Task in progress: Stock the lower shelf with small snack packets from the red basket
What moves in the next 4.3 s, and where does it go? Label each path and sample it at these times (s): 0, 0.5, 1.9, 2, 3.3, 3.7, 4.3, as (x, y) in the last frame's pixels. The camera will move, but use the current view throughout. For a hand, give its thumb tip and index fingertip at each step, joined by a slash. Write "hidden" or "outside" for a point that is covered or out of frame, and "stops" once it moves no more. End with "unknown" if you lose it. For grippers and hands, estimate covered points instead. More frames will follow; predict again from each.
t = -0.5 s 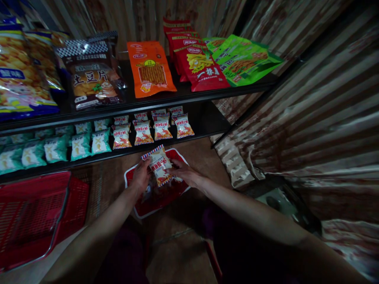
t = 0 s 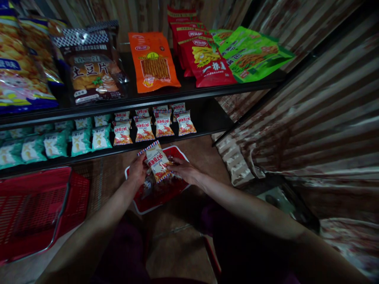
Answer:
small white and orange snack packet: (157, 162) (162, 155) (177, 155) (177, 154) (168, 150) (168, 151) (158, 159)
left hand: (145, 153)/(146, 154) (164, 162)/(163, 157) (168, 167)/(164, 168) (167, 165)/(166, 164) (166, 161)/(164, 161) (165, 158)/(161, 151) unknown
right hand: (166, 168)/(166, 161) (170, 162)/(171, 158) (186, 142)/(188, 141) (185, 142)/(188, 142) (177, 160)/(178, 157) (177, 162)/(178, 157) (165, 182)/(163, 175)

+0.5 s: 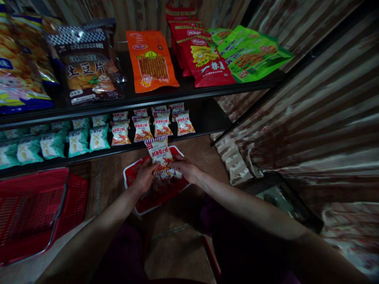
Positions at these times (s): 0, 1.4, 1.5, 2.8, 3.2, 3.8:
small white and orange snack packet: (160, 155) (176, 156) (175, 155) (167, 151) (166, 152) (157, 160)
left hand: (163, 163)/(161, 158) (166, 168)/(162, 168) (165, 166)/(164, 165) (164, 162)/(162, 162) (163, 159)/(160, 152) unknown
right hand: (168, 162)/(169, 158) (184, 142)/(186, 142) (184, 142)/(187, 142) (175, 161)/(176, 158) (175, 163)/(176, 158) (163, 183)/(162, 176)

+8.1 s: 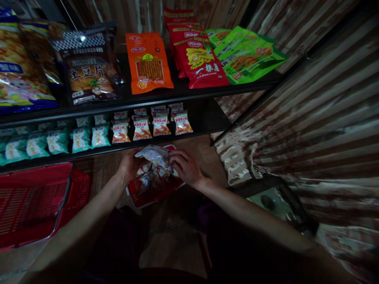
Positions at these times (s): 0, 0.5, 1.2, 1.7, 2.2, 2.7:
small white and orange snack packet: (154, 155) (167, 147) (164, 155) (162, 156) (164, 158) (165, 161)
left hand: (139, 150)/(143, 150) (146, 151)/(144, 148) (145, 151)/(143, 152) (142, 152)/(141, 151) (146, 156)/(144, 155) (157, 159)/(157, 155)
right hand: (172, 162)/(170, 164) (179, 153)/(182, 154) (174, 160)/(176, 159) (173, 160)/(175, 160) (174, 158)/(176, 159) (175, 170)/(175, 169)

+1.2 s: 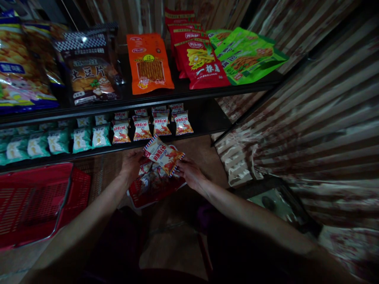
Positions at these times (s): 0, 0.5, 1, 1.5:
left hand: (145, 152)/(144, 152) (143, 152)/(142, 152) (146, 157)/(144, 155) (158, 159)/(158, 156)
right hand: (174, 161)/(177, 160) (173, 160)/(175, 161) (174, 159)/(177, 159) (176, 171)/(176, 170)

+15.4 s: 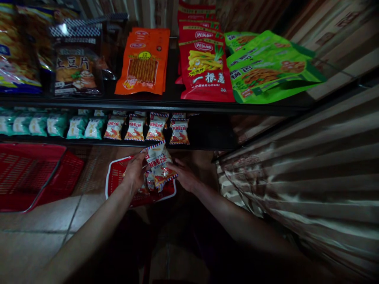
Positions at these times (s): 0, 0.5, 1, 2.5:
small white and orange snack packet: (159, 164) (157, 162) (155, 159) (157, 155)
left hand: (147, 152)/(148, 154) (146, 152)/(139, 156) (142, 148)/(137, 153) (138, 146)/(139, 146)
right hand: (166, 165)/(168, 160) (169, 165)/(169, 161) (168, 168)/(172, 168) (166, 169)/(168, 165)

